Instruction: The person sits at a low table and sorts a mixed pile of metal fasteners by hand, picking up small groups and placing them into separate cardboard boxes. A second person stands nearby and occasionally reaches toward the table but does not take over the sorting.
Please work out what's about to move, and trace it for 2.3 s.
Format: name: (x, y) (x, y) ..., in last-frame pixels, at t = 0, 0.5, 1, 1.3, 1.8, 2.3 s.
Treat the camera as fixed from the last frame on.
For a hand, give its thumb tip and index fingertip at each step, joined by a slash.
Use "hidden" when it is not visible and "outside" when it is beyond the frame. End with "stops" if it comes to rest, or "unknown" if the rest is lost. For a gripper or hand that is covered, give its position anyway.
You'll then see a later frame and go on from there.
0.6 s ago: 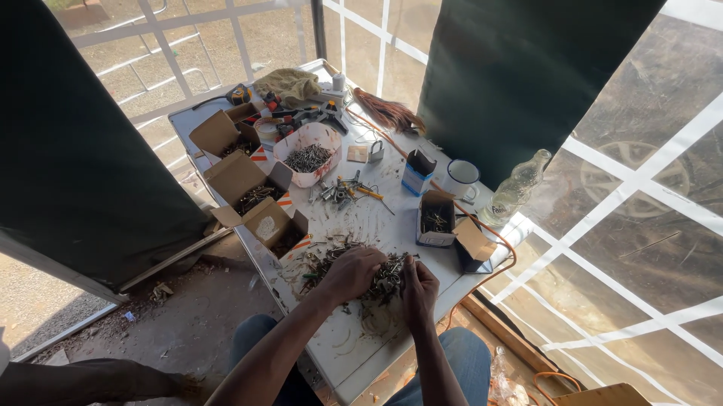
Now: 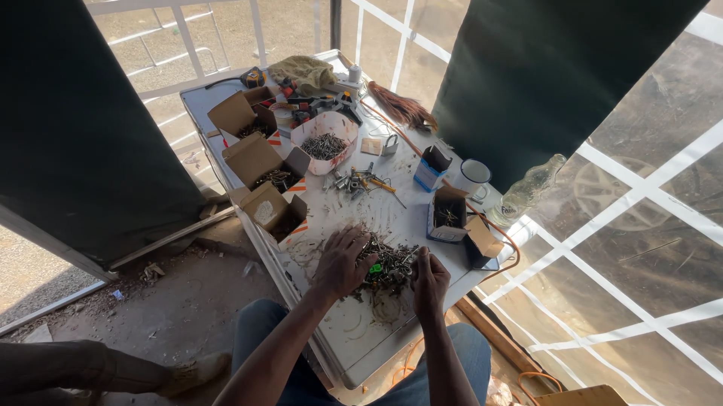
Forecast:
pile of mixed metal fasteners: (384, 266) (373, 266) (371, 266) (373, 264) (373, 265) (359, 264)
small handful of screws: (420, 255) (419, 255) (422, 259) (424, 256) (437, 198) (434, 216)
left hand: (377, 254)/(370, 234) (360, 231)/(343, 207) (353, 238)/(345, 218) (359, 242)/(353, 226) (355, 240)/(352, 230) (339, 232)/(347, 227)
right hand: (424, 246)/(414, 268) (421, 246)/(411, 268) (431, 249)/(413, 268) (447, 237)/(427, 245) (433, 188)/(434, 207) (377, 266)/(380, 259)

